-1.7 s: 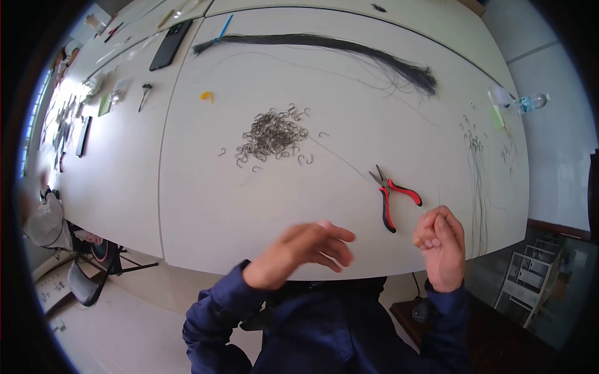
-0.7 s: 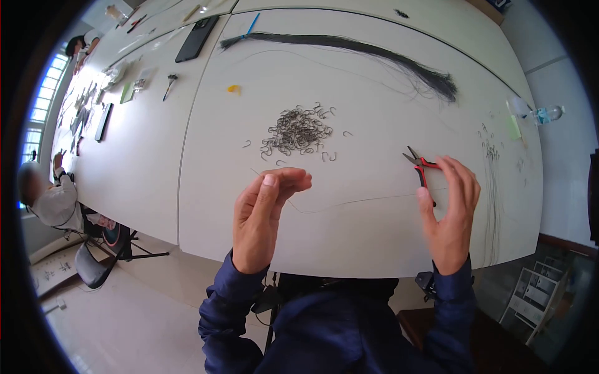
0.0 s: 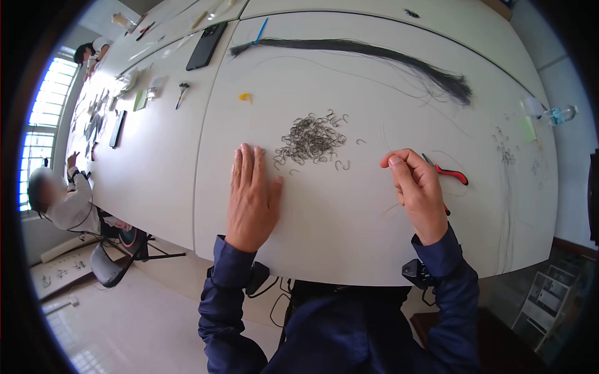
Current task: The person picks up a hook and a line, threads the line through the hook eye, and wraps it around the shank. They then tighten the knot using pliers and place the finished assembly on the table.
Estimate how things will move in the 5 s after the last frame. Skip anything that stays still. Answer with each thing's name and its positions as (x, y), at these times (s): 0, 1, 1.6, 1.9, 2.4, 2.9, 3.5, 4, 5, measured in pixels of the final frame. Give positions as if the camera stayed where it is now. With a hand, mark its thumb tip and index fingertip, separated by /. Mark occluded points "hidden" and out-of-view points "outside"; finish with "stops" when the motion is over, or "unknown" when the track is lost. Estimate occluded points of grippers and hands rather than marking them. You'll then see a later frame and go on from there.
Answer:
thin dark fishing line strand: (393, 208) (391, 215) (386, 219) (390, 217) (391, 218) (389, 221) (391, 227) stops
small metal fishing hook: hidden (286, 153) (325, 153) (388, 156) (389, 154) (385, 156) (387, 154) (387, 155) hidden
left hand: (271, 177)/(258, 148) (280, 159)/(278, 154) (322, 151)/(323, 158) (382, 156)/(386, 162) (386, 158)/(386, 151) (383, 159)/(381, 154) (386, 158)/(385, 154) stops
right hand: (393, 158)/(383, 170) (390, 165)/(381, 173) (388, 163)/(378, 164) (397, 156)/(390, 154) (394, 153)/(391, 156) (392, 154)/(386, 158) (395, 155)/(387, 160) (395, 153)/(386, 162) (398, 165)/(393, 180)

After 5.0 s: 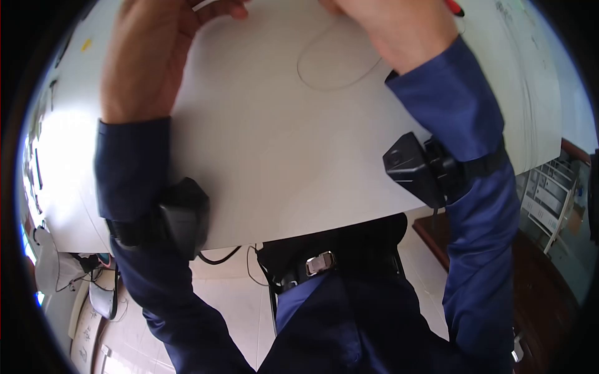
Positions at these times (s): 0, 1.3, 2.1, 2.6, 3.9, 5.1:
thin dark fishing line strand: (329, 89) (345, 82) (342, 85) (331, 86) (350, 89) (332, 49)
left hand: outside (187, 32)/(211, 35) (202, 2)/(222, 8) outside outside outside

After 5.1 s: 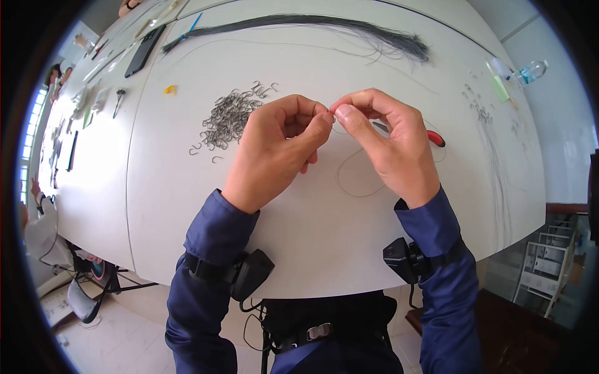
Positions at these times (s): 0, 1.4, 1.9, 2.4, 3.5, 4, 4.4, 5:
thin dark fishing line strand: (358, 196) (363, 207) (363, 208) (359, 120) (372, 187) (370, 197) (373, 200) (367, 202)
small metal fishing hook: (331, 114) (332, 120) (333, 116) (307, 92) (349, 134) (341, 129) stops
left hand: (332, 115)/(326, 128) (335, 122)/(328, 134) (334, 118)/(328, 131) (299, 95)/(305, 108) (341, 140)/(341, 148) (331, 137)/(329, 136) (328, 135)/(327, 131) (325, 135)/(323, 131)
right hand: (340, 112)/(338, 113) (342, 114)/(332, 114) (338, 112)/(337, 111) (477, 89)/(460, 77) (432, 144)/(436, 95) (355, 127)/(349, 124) (356, 124)/(358, 129) (359, 127)/(359, 129)

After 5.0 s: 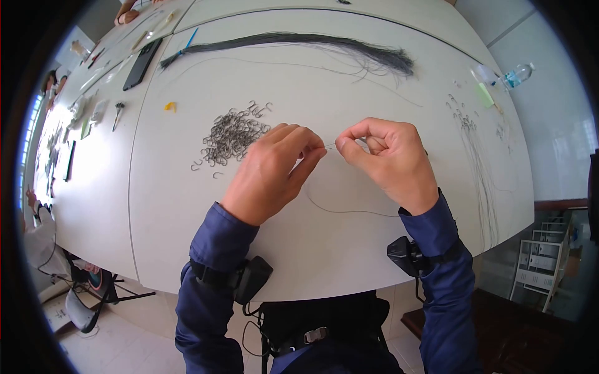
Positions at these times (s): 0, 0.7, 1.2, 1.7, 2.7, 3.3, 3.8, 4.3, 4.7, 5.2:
thin dark fishing line strand: (354, 211) (351, 213) (353, 214) (352, 214) (352, 216) (353, 217) (356, 217) (349, 213) (339, 209) (354, 224)
small metal fishing hook: (328, 149) (326, 151) (326, 149) (328, 146) (327, 136) (327, 146) (334, 147) (319, 125) (317, 131) (342, 157)
left hand: (315, 154)/(314, 150) (314, 156)/(315, 152) (322, 156)/(324, 144) (317, 153)/(317, 146) (318, 142)/(319, 139) (316, 152)/(318, 146) (323, 154)/(323, 147) (310, 129)/(309, 127) (305, 136)/(306, 132) (328, 159)/(328, 155)
right hand: (345, 145)/(345, 147) (337, 148)/(338, 153) (336, 146)/(336, 152) (337, 142)/(337, 150) (336, 134)/(331, 139) (338, 139)/(341, 139) (340, 138)/(338, 143) (330, 144)/(333, 141) (332, 155)/(333, 149) (347, 131)/(349, 133)

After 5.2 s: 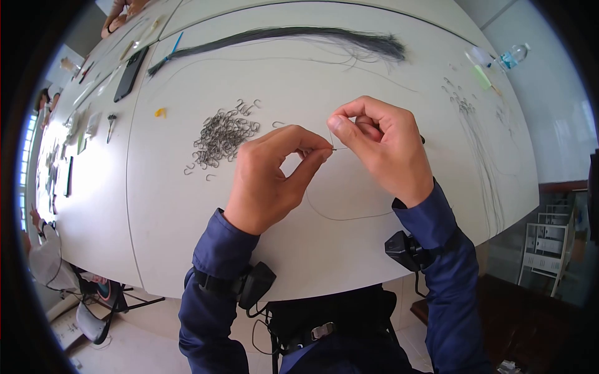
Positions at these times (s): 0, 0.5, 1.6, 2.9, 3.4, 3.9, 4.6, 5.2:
thin dark fishing line strand: (350, 219) (351, 214) (351, 212) (353, 212) (353, 213) (329, 203) (350, 224) (346, 223)
small metal fishing hook: (333, 150) (316, 130) (314, 134) (321, 142) (321, 139) (305, 124) (331, 147) (321, 141)
left hand: (319, 153)/(318, 148) (308, 137)/(305, 133) (302, 143)/(300, 137) (309, 149)/(307, 143) (314, 149)/(309, 142) (294, 132)/(293, 126) (316, 152)/(316, 146) (310, 146)/(310, 141)
right hand: (336, 122)/(340, 124) (341, 122)/(343, 127) (331, 138)/(332, 130) (332, 135)/(332, 134) (331, 136)/(329, 143) (319, 148)/(320, 140) (332, 131)/(332, 135) (330, 140)/(333, 135)

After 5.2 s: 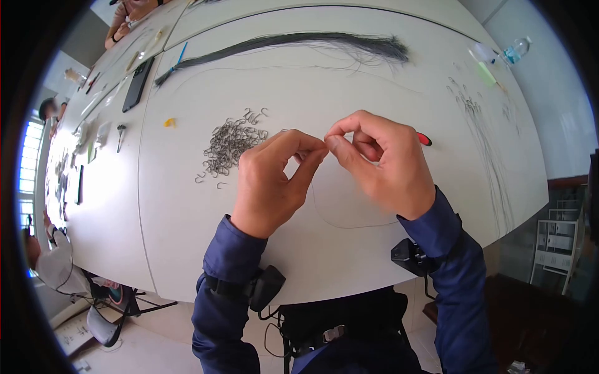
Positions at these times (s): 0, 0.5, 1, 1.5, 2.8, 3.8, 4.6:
small metal fishing hook: (328, 148) (328, 142) (334, 151) (321, 138) (332, 148) (336, 156) (324, 142)
left hand: (317, 153)/(317, 148) (317, 150)/(316, 145) (321, 157)/(319, 151) (309, 145)/(307, 139) (322, 158)/(320, 152) (327, 165)/(326, 161) (314, 151)/(312, 148)
right hand: (336, 146)/(339, 142) (330, 144)/(331, 147) (337, 139)/(339, 140) (332, 145)/(327, 140) (335, 140)/(336, 141) (341, 140)/(342, 141) (333, 157)/(335, 157)

